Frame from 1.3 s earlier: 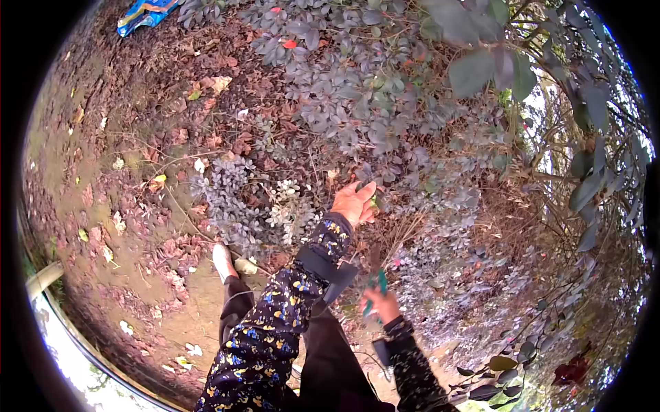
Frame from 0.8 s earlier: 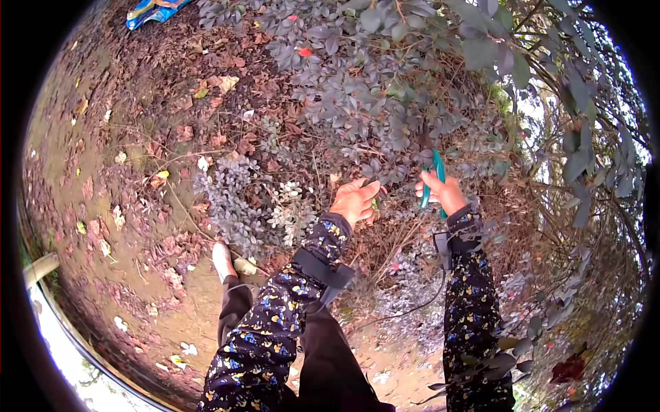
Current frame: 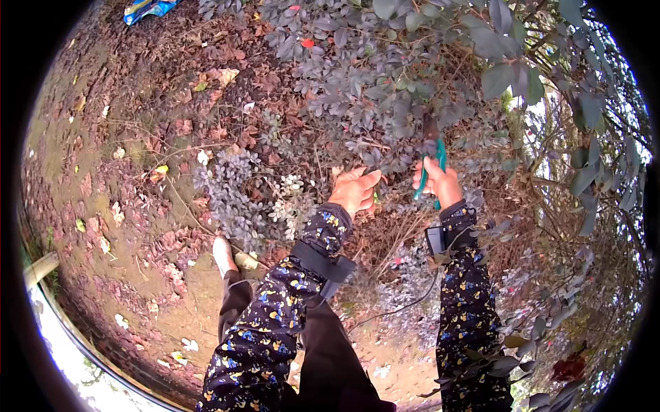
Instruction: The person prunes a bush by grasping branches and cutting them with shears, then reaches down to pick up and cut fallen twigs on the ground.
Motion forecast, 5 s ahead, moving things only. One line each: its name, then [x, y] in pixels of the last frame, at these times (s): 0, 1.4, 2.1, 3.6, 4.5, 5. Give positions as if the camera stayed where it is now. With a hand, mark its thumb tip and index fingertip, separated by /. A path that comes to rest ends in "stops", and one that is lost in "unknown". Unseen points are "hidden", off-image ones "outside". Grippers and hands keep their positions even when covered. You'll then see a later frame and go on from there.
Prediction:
teal-handled pruning shears: [434, 152] [305, 306] [345, 333] [301, 312] hidden outside
small purple-leaved sprig: [379, 165] [196, 273] hidden hidden hidden hidden
left hand: [378, 169]/[379, 177] [198, 274]/[202, 276] [148, 275]/[150, 274] [98, 152]/[111, 138] outside outside
right hand: [425, 158]/[418, 167] [296, 313]/[303, 323] [333, 337]/[335, 345] [287, 319]/[288, 317] unknown

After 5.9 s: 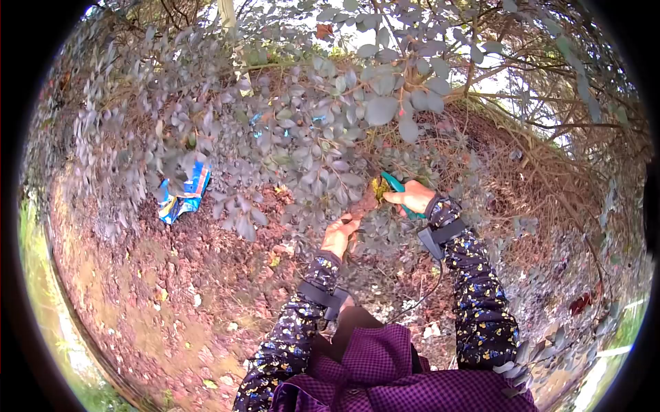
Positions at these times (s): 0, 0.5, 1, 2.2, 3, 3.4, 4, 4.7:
teal-handled pruning shears: [390, 180] [394, 182] [365, 295] [401, 350] [362, 202] [368, 201] [346, 215] [372, 202]
long purple-leaved branch: [332, 194] [330, 192] [285, 242] hidden hidden hidden hidden hidden
dry yellow leaf: [379, 188] [382, 191] [309, 270] hidden hidden hidden hidden hidden
left hand: [357, 218]/[358, 215] [354, 217]/[354, 216] [277, 272]/[282, 270] [304, 222]/[292, 209] [321, 228]/[315, 223] [319, 228]/[315, 224] [322, 232]/[318, 228] [323, 234]/[322, 233]
right hand: [385, 193]/[401, 204] [387, 192]/[402, 206] [359, 300]/[368, 312] [393, 359]/[395, 360] [353, 206]/[360, 217] [362, 212]/[371, 219] [345, 228]/[355, 231] [368, 213]/[379, 220]

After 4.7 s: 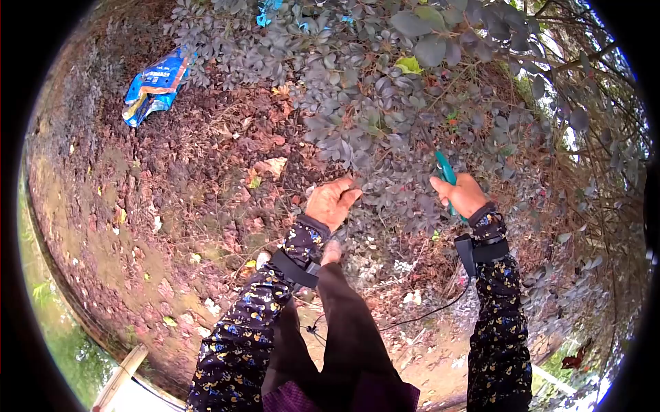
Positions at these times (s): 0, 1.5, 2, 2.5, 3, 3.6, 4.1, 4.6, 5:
teal-handled pruning shears: [443, 165] [366, 298] [407, 257] [436, 169] [439, 164] [447, 165] [447, 171] [337, 314] [348, 308]
purple-leaved twig: [349, 147] [270, 230] hidden hidden hidden hidden hidden hidden hidden
spreading purple-leaved branch: hidden [353, 109] [353, 109] [347, 141] [346, 147] [346, 150] [343, 141] [262, 243] [280, 238]
left hand: [358, 191]/[353, 186] [268, 249]/[262, 250] [356, 70]/[334, 55] [363, 158]/[365, 153] [367, 176]/[373, 165] [374, 188]/[385, 171] [368, 191]/[376, 176] [259, 273]/[257, 271] [287, 251]/[286, 253]
right hand: [433, 179]/[444, 194] [357, 303]/[357, 312] [399, 273]/[392, 278] [427, 195]/[428, 199] [429, 175]/[427, 187] [444, 174]/[432, 182] [446, 179]/[433, 190] [331, 317]/[330, 328] [342, 312]/[337, 322]

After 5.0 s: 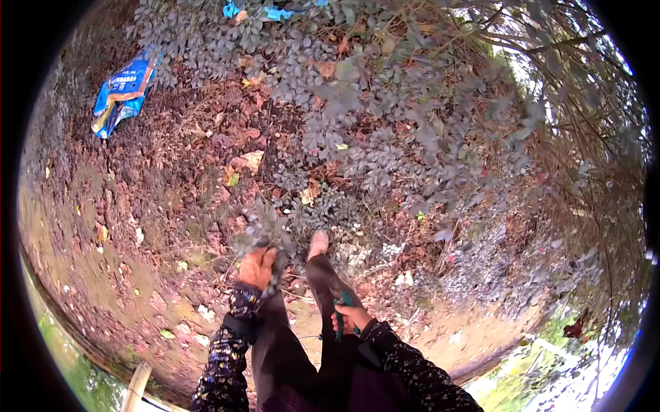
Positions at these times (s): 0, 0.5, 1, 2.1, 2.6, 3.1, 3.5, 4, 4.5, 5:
teal-handled pruning shears: [342, 300] [403, 214] [419, 159] [412, 151] [404, 141] [389, 178] [356, 268] [341, 287] [363, 273] [368, 252]
leafy purple branch: hidden [373, 163] [373, 163] [373, 163] [370, 159] [344, 172] [255, 241] [299, 196] hidden hidden
left hand: [273, 250]/[272, 251] [318, 209]/[318, 207] [296, 235]/[296, 233] [375, 181]/[357, 169] [380, 167]/[383, 173] [342, 185]/[344, 186] [263, 269]/[264, 271] [298, 216]/[296, 216] [321, 133]/[308, 120] [353, 115]/[348, 120]
right hand: [337, 304]/[333, 315] [396, 223]/[399, 231] [422, 174]/[418, 169] [409, 159]/[417, 166] [401, 148]/[407, 157] [385, 188]/[393, 201] [352, 274]/[357, 283] [336, 292]/[342, 300] [356, 281]/[361, 290] [360, 257]/[360, 263]

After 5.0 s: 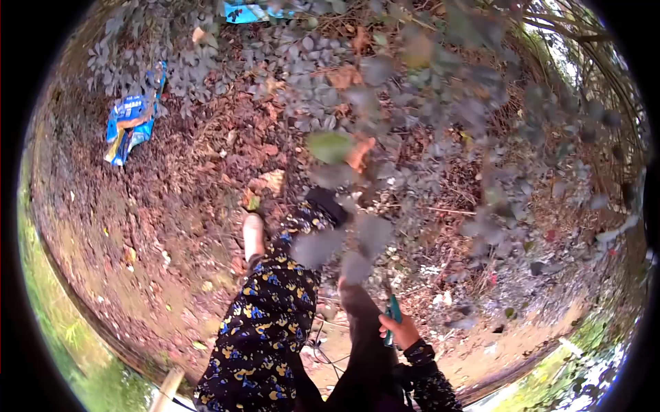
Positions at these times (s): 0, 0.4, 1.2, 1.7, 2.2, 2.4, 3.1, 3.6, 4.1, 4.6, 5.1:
teal-handled pruning shears: [393, 307] [338, 227] [311, 90] [303, 97] [284, 134] [296, 271] [305, 310] [325, 333] [329, 315] [319, 122] [300, 83]
branch with purple and green leaves: hidden [306, 139] [275, 133] [270, 134] [270, 149] [251, 206] [280, 182] hidden hidden hidden hidden
short twig with purple and green leaves: hidden hidden hidden hidden hidden hidden hidden [436, 68] [328, 110] [286, 107] [277, 107]
left hand: [373, 137]/[368, 141] [295, 154]/[286, 149] [271, 159]/[268, 156] [268, 161]/[265, 156] [259, 174]/[256, 173] [242, 225]/[242, 221] [278, 203]/[275, 173] [454, 88]/[446, 79] [327, 122]/[332, 132] [283, 124]/[274, 135] [277, 129]/[274, 127]
right hand: [382, 315]/[384, 318] [326, 242]/[330, 245] [302, 101]/[321, 114] [294, 112]/[325, 122] [273, 156]/[291, 168] [287, 279]/[305, 281] [294, 316]/[302, 329] [313, 336]/[316, 346] [317, 320]/[320, 327] [307, 142]/[329, 157] [293, 99]/[315, 110]

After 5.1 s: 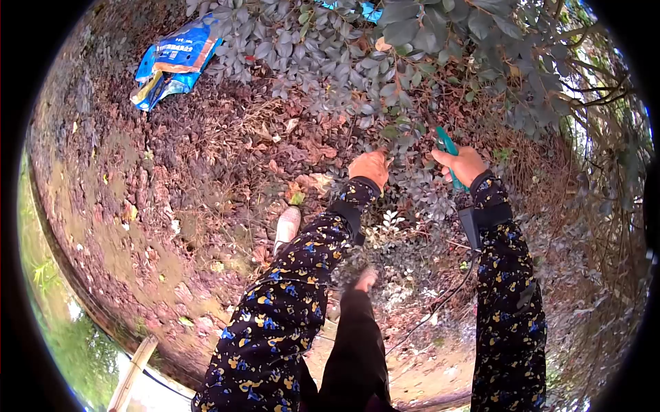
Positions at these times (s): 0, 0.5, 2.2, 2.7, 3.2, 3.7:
teal-handled pruning shears: [443, 139] [440, 137] [369, 286] [346, 314] [394, 259] [398, 288]
short twig with purple and green leaves: [395, 136] [393, 135] [334, 257] [367, 233] [392, 250] [373, 272]
left hand: [390, 157]/[383, 152] [390, 158]/[382, 152] [327, 256]/[323, 251] [360, 226]/[359, 223] [390, 214]/[396, 220] [283, 219]/[294, 216]
right hand: [434, 150]/[445, 166] [431, 149]/[445, 163] [361, 292]/[372, 301] [336, 322]/[345, 332] [395, 263]/[370, 263] [377, 289]/[366, 285]

